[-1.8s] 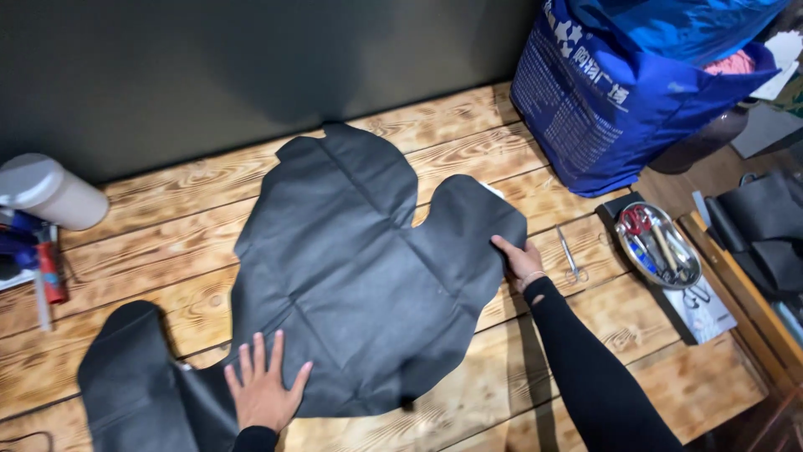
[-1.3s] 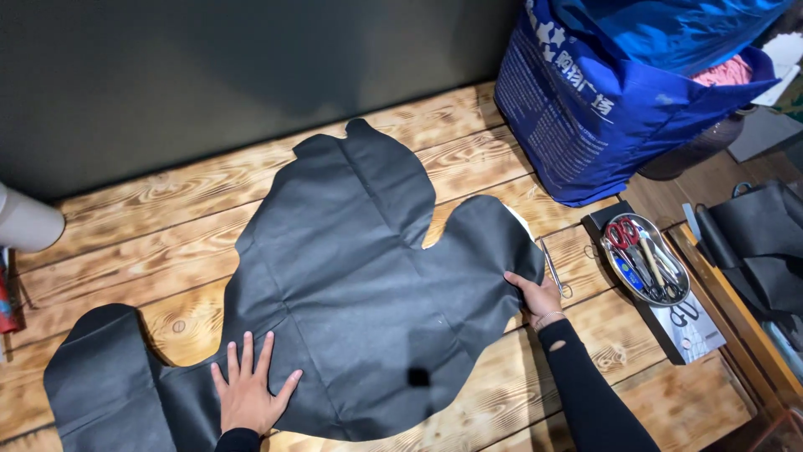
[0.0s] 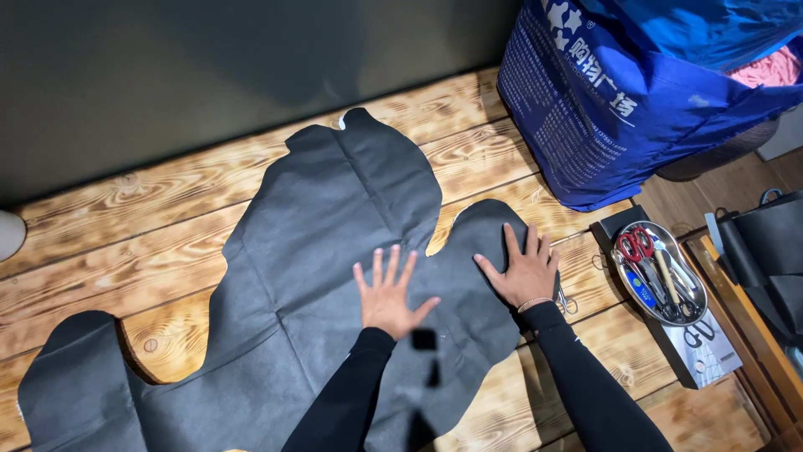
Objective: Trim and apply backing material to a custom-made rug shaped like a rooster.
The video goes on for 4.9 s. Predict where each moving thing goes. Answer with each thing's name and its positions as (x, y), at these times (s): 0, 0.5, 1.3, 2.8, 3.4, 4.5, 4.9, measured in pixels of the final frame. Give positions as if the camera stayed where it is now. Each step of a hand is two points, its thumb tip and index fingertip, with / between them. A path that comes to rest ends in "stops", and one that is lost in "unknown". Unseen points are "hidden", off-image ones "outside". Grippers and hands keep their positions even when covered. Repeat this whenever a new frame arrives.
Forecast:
black rooster-shaped backing sheet: (333, 301) (333, 301) (311, 325) (297, 283) (282, 283) (312, 324) (325, 325)
left hand: (439, 302)/(414, 250) (374, 305)/(338, 269) (177, 376)/(166, 383) (344, 327)/(310, 275) (331, 325)/(304, 284) (337, 394)/(304, 337) (344, 414)/(309, 354)
right hand: (477, 260)/(509, 224) (467, 263)/(493, 227) (425, 302)/(441, 255) (338, 172)/(353, 138) (299, 192)/(305, 156) (443, 325)/(457, 284) (427, 319)/(439, 273)

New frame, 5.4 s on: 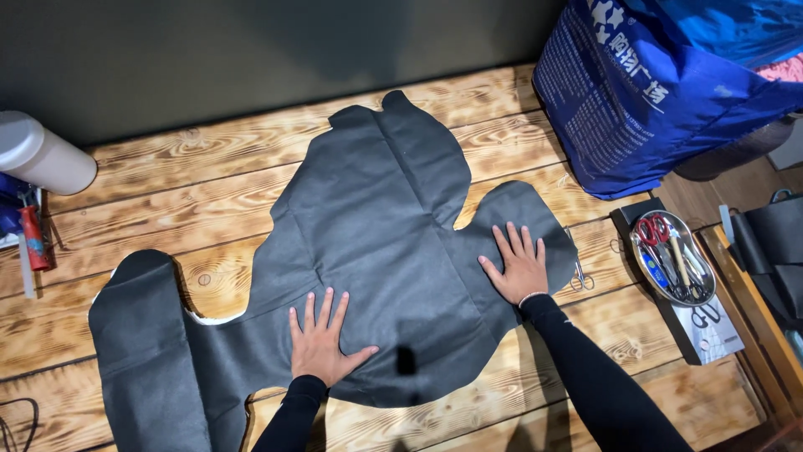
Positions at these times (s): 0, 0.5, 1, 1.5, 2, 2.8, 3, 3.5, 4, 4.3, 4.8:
black rooster-shaped backing sheet: (364, 266) (360, 266) (359, 267) (362, 280) (362, 280) (362, 280) (362, 280) (353, 285) (357, 283) (373, 277) (428, 251)
tufted rooster rug with white edging: hidden hidden hidden hidden hidden hidden hidden hidden hidden (85, 266) (321, 325)
left hand: (376, 349)/(346, 290) (369, 347)/(360, 303) (377, 390)/(365, 324) (344, 369)/(324, 319) (242, 375)/(228, 334) (226, 396)/(209, 350) (191, 403)/(168, 359) (150, 402)/(86, 390) (142, 407)/(151, 395) (185, 373)/(189, 357) (341, 370)/(316, 329)
right hand: (479, 263)/(494, 229) (441, 335)/(447, 289) (430, 371)/(424, 322) (378, 357)/(381, 311) (382, 360)/(383, 314) (213, 381)/(203, 348) (221, 374)/(215, 336) (223, 374)/(218, 336) (193, 398)/(208, 352) (260, 326)/(258, 325) (387, 361)/(377, 342)

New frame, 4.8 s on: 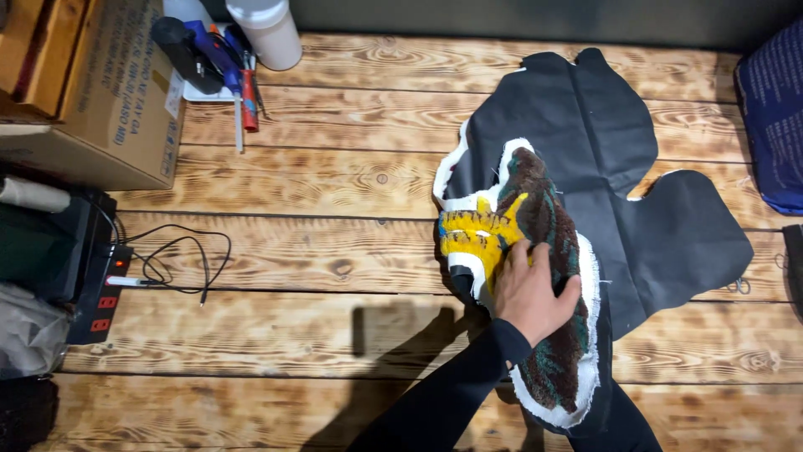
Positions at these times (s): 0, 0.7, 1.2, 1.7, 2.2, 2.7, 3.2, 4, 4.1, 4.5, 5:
black rooster-shaped backing sheet: (583, 213) (585, 214) (587, 212) (587, 212) (566, 213) (532, 210) stops
tufted rooster rug with white edging: (521, 245) (521, 243) (521, 242) (520, 242) (481, 243) (338, 179) (369, 194) (356, 168) stops
left hand: (575, 280)/(539, 243) (562, 278)/(523, 242) (560, 277)/(521, 241) (559, 276)/(521, 240) (482, 236)/(444, 222) (331, 239)/(344, 243) (325, 254)/(329, 253) (319, 255)/(312, 255) (315, 254)/(313, 252) (353, 253)/(346, 238) (333, 236)/(313, 234)
right hand: (569, 293)/(548, 276) (576, 299)/(560, 285) (575, 294)/(557, 281) (529, 278)/(521, 268) (453, 256)/(455, 245) (361, 243)/(393, 218) (355, 246)/(389, 218) (343, 256)/(357, 214) (343, 256)/(357, 214) (360, 257)/(365, 216) (348, 252)/(361, 211)

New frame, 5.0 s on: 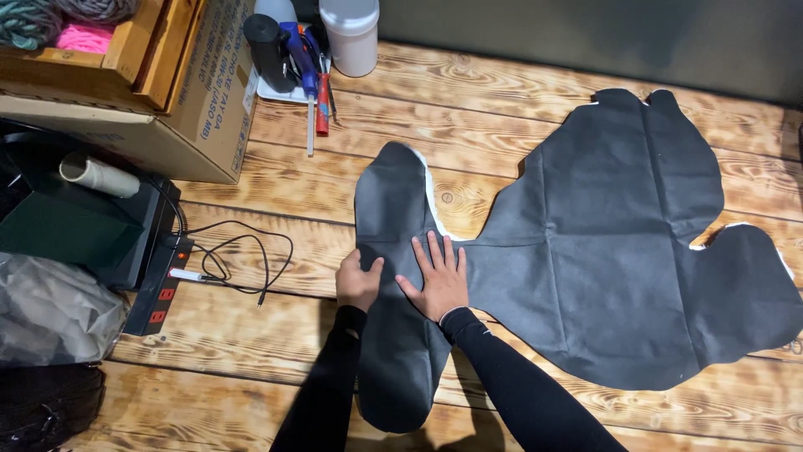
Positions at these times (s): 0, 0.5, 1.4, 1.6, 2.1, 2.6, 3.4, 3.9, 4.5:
tufted rooster rug with white edging: (434, 211) (434, 211) (434, 211) (427, 183) (425, 177) (436, 205) (527, 172) stops
left hand: (381, 258)/(358, 253) (379, 256)/(354, 255) (380, 255)/(363, 268) (380, 256)/(354, 256) (382, 255)/(378, 256) (381, 251)/(367, 258) (385, 257)/(382, 264) (386, 254)/(376, 269) (380, 250)/(367, 255)
right hand: (399, 278)/(416, 237) (399, 277)/(417, 236) (392, 248)/(430, 213) (397, 232)/(425, 201) (400, 214)/(422, 187) (444, 238)/(456, 216) (513, 269)/(534, 230) (525, 268)/(548, 230) (533, 266)/(557, 230)

